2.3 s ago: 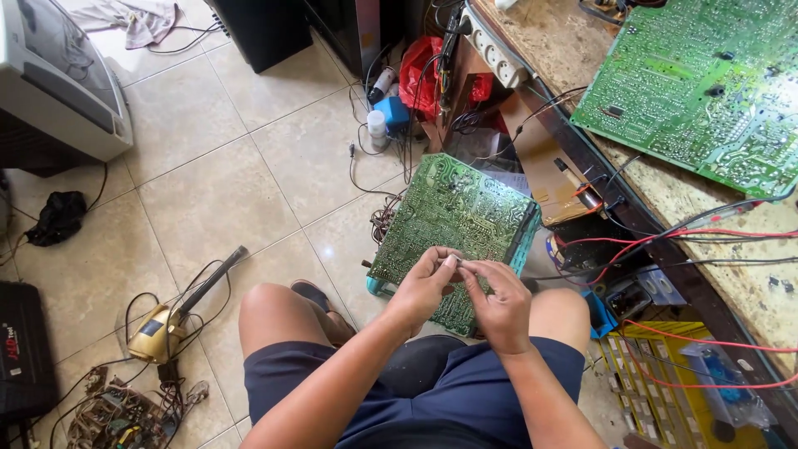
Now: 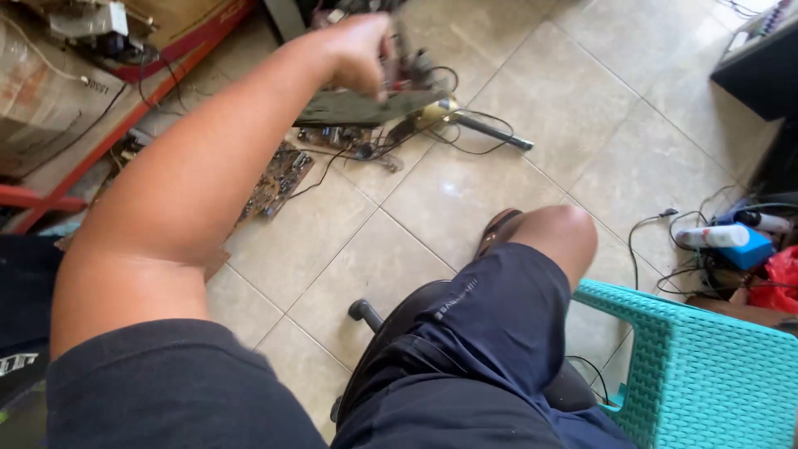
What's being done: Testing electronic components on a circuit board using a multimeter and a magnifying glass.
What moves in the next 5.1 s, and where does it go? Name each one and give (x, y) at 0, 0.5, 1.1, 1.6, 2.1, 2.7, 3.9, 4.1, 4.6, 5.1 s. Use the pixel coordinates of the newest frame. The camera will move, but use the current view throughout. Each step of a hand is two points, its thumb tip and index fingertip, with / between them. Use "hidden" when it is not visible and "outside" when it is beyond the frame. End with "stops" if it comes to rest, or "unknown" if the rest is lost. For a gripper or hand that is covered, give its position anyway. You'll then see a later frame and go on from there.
green-backed scrap circuit board: (372, 95) (204, 173) (182, 173) hidden hidden hidden hidden hidden hidden hidden
teal plastic stool: (698, 368) (698, 368) (698, 368) (698, 368) (698, 368) (728, 285) (710, 218) stops
small black transistor: hidden hidden (717, 422) outside outside hidden hidden hidden hidden hidden
left hand: (379, 105)/(386, 65) (204, 179)/(201, 189) (327, 244)/(333, 240) (455, 314)/(468, 307) (647, 242)/(628, 237) (711, 346)/(760, 341) outside outside outside outside

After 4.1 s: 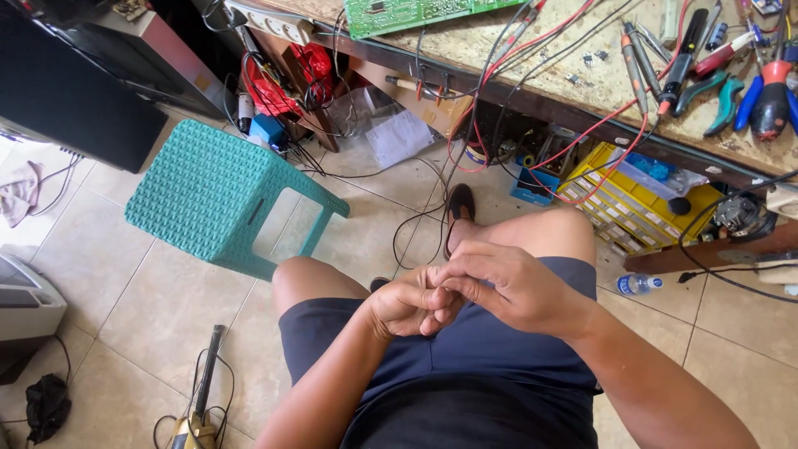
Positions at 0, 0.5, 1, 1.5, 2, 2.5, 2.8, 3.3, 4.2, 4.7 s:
small black transistor: hidden hidden hidden (502, 257) (455, 230) hidden hidden hidden (572, 78) (563, 80)
left hand: (446, 297)/(443, 304) (479, 300)/(480, 309) (494, 255)/(482, 256) (500, 256)/(485, 262) (451, 229)/(456, 239) (435, 276)/(462, 266) (372, 245)/(360, 234) (499, 132)/(495, 118) (580, 78)/(566, 68) (574, 82)/(562, 72)
right hand: (444, 275)/(438, 283) (486, 282)/(483, 285) (556, 221)/(542, 239) (515, 248)/(511, 245) (525, 249)/(523, 243) (534, 287)/(551, 257) (572, 266)/(613, 234) (635, 242)/(660, 233) (644, 201)/(672, 199) (613, 210)/(649, 202)

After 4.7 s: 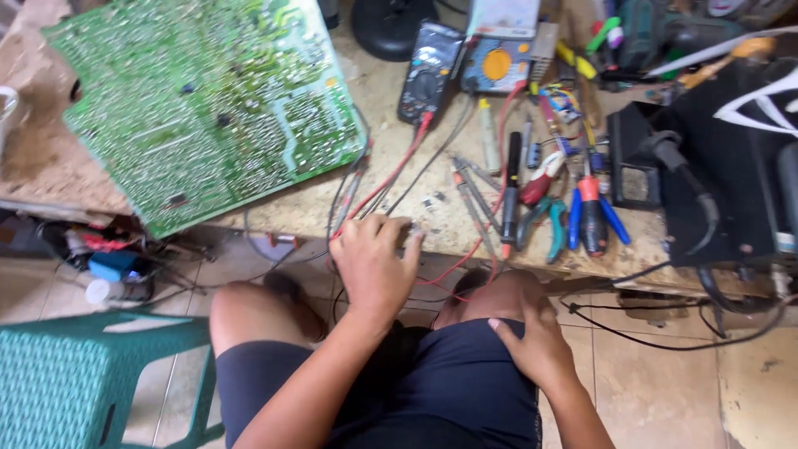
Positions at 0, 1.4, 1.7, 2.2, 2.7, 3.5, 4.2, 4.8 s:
white magnifying glass: (6, 115) (6, 115) (6, 115) (227, 250) (524, 287) (432, 265) (435, 258) (451, 258)
left hand: (420, 234)/(406, 224) (171, 262)/(168, 250) (20, 145)/outside (240, 302)/(227, 298) (409, 256)/(400, 236) (411, 225)/(389, 201) (411, 225)/(397, 208) (412, 230)/(401, 211)
right hand: (496, 319)/(524, 292) (436, 316)/(434, 306) (388, 324)/(388, 310) (369, 346)/(367, 308) (493, 303)/(482, 294) (439, 295)/(451, 258) (436, 285)/(460, 247) (447, 286)/(468, 260)

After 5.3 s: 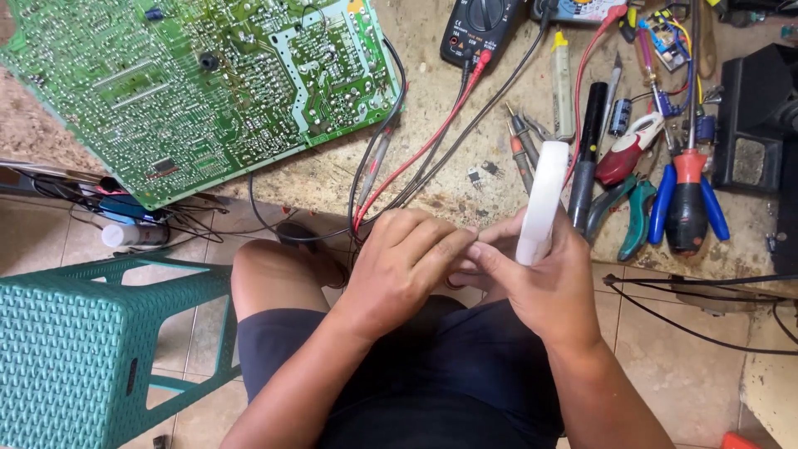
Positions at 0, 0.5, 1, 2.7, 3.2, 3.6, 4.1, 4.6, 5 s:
white magnifying glass: (544, 202) (580, 182) (474, 247) hidden (479, 206) (481, 216) (486, 221) (496, 235) (500, 242)
left hand: (460, 252)/(470, 231) (463, 227)/(452, 198) (444, 203)/(442, 179) (465, 190)/(456, 163) (460, 191)/(459, 165) (460, 193)/(459, 159) (462, 194)/(465, 163) (459, 189)/(464, 165) (465, 190)/(462, 168)
right hand: (472, 248)/(495, 234) (529, 223)/(553, 199) (471, 283)/(506, 248) unknown

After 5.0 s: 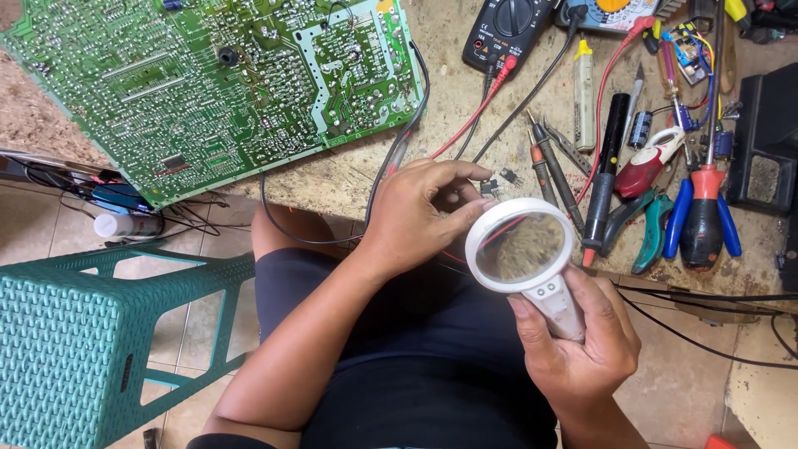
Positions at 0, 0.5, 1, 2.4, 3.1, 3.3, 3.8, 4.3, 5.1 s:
white magnifying glass: (527, 257) (702, 125) (682, 94) (686, 106) stops
multimeter probe with red lead: (544, 177) hidden hidden (467, 322) (415, 196) (420, 191) (428, 183) stops
multimeter probe with black lead: (557, 175) hidden hidden (488, 268) (577, 242) (560, 220) (570, 210) (565, 206) (563, 209)
left hand: (491, 201)/(488, 179) (481, 194)/(477, 169) (475, 196)/(474, 167) (463, 280)/(483, 252) (461, 193)/(466, 177) (462, 196)/(463, 186) (464, 194)/(465, 192) (465, 193)/(467, 193) (471, 191)/(469, 190)
right hand: (518, 300)/(566, 270) (676, 165)/(716, 155) (670, 136)/(723, 108) (473, 304)/(487, 264) (574, 226)/(555, 207) (539, 202)/(549, 173) (520, 200)/(519, 194) (510, 199)/(507, 193) (512, 201)/(510, 196)

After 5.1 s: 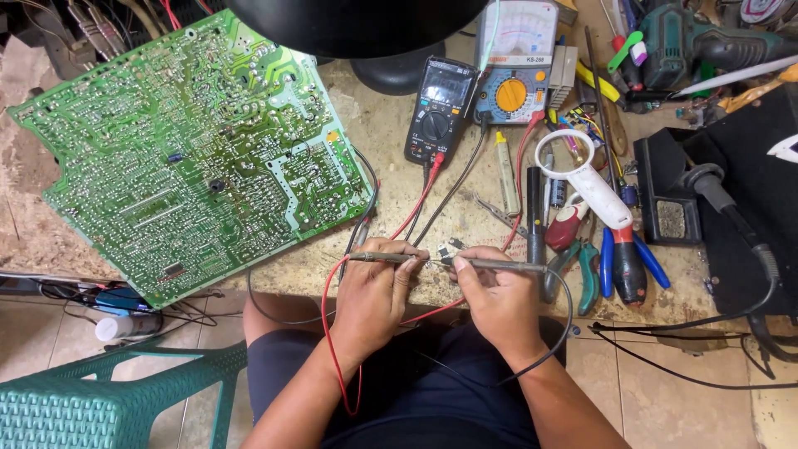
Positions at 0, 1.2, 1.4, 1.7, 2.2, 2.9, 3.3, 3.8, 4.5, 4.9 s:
multimeter probe with black lead: (501, 264) (498, 279) (497, 280) (497, 280) (495, 281) (499, 281) (501, 279) (499, 280) (494, 283) (492, 282)

